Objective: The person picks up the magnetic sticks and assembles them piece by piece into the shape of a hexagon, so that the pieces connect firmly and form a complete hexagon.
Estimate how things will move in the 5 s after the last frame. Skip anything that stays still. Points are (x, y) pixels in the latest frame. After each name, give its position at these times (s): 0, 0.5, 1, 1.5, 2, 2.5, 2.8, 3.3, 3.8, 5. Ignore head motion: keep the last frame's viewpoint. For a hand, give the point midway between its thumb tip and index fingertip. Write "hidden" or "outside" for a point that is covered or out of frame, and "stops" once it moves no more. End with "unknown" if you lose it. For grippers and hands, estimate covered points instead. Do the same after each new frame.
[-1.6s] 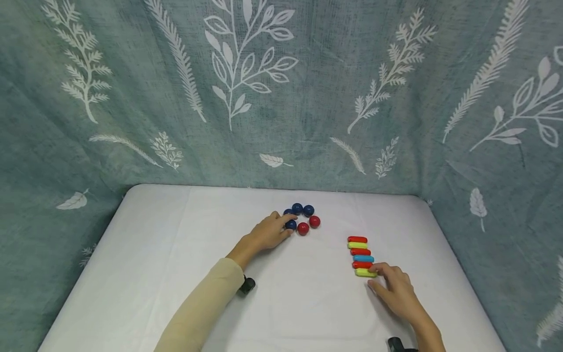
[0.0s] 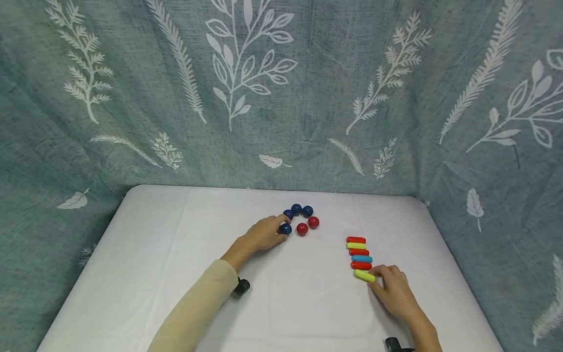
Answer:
blue magnetic ball: (285, 230) (265, 234) (239, 242) (230, 245) stops
yellow magnetic stick: (364, 276) (351, 273) (325, 268) (302, 256) (289, 250) (275, 243) (268, 240) (257, 239) (248, 241) (244, 246)
left hand: (295, 228) (275, 233) (251, 241) (241, 243) (240, 244) (239, 243) (240, 243) (240, 243) (240, 243) (249, 244)
right hand: (372, 275) (359, 271) (334, 267) (313, 254) (299, 248) (286, 241) (279, 238) (269, 237) (260, 239) (256, 242)

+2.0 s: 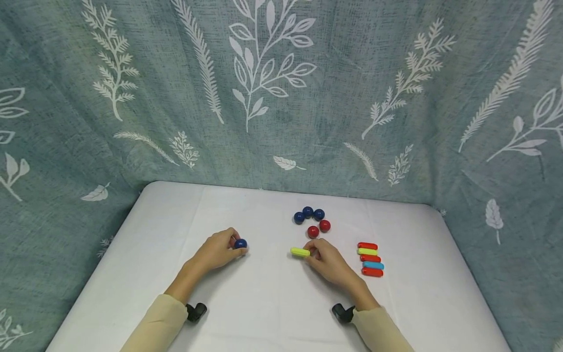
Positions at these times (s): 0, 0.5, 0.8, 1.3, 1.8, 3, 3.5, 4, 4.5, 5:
yellow magnetic stick: (300, 252) (286, 245) (279, 241) (268, 239) (259, 241) (255, 246) stops
left hand: (251, 243) (251, 243) (251, 243) (251, 243) (251, 242) (260, 244) stops
right hand: (310, 251) (297, 243) (290, 240) (280, 238) (271, 240) (267, 243) (267, 242) (276, 242) (300, 241) (322, 229)

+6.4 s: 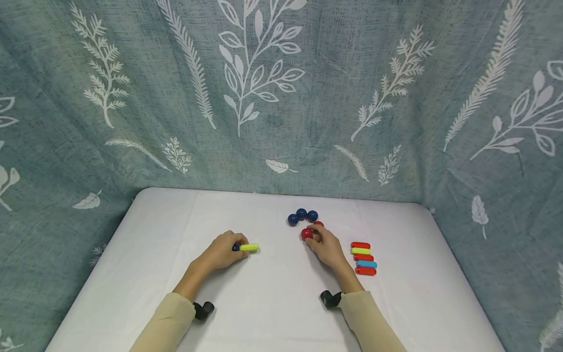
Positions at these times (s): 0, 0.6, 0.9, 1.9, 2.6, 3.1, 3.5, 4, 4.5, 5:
red magnetic ball: (307, 234) (296, 239) (290, 240) (265, 245) (262, 246) stops
left hand: (256, 248) (256, 248) (256, 248) (256, 248) (264, 247) (268, 247) stops
right hand: (312, 231) (302, 236) (296, 237) (272, 241) (269, 244) (270, 244) (270, 245) (274, 246) (294, 249) (315, 254)

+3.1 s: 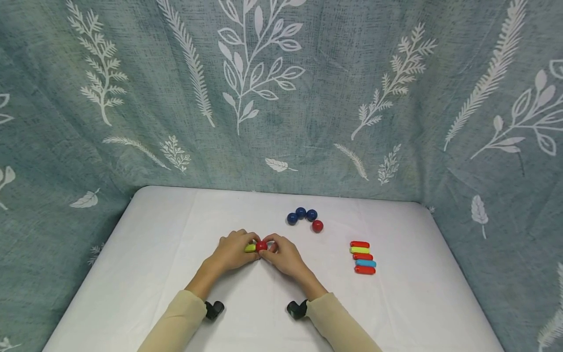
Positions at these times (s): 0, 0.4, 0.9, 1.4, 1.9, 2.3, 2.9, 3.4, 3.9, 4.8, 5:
red magnetic stick: (365, 270) (365, 270) (365, 270) (365, 270) (365, 270) (365, 270) (365, 270) (365, 270) (365, 271) (320, 257) (307, 251)
right hand: (269, 244) (269, 244) (274, 245) (293, 248) (315, 253) (339, 263) (364, 266) (372, 267) (370, 269) (325, 255) (314, 250)

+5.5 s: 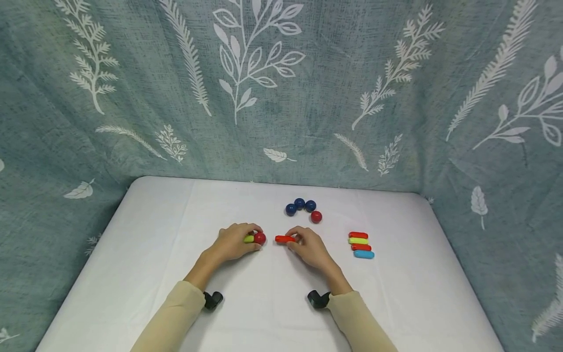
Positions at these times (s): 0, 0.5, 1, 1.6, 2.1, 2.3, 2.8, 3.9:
red magnetic stick: (285, 239) (278, 239) (278, 239) (276, 238) (276, 239) (276, 239) (275, 239) (271, 237)

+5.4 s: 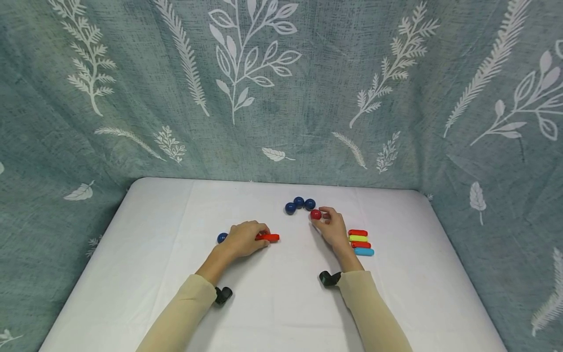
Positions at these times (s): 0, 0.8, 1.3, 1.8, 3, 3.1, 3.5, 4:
red magnetic ball: (316, 214) (316, 215) (314, 217) (306, 225) (287, 236) (287, 236) (285, 236) (278, 237)
right hand: (322, 212) (322, 213) (320, 216) (312, 224) (295, 235) (294, 235) (292, 235) (284, 236)

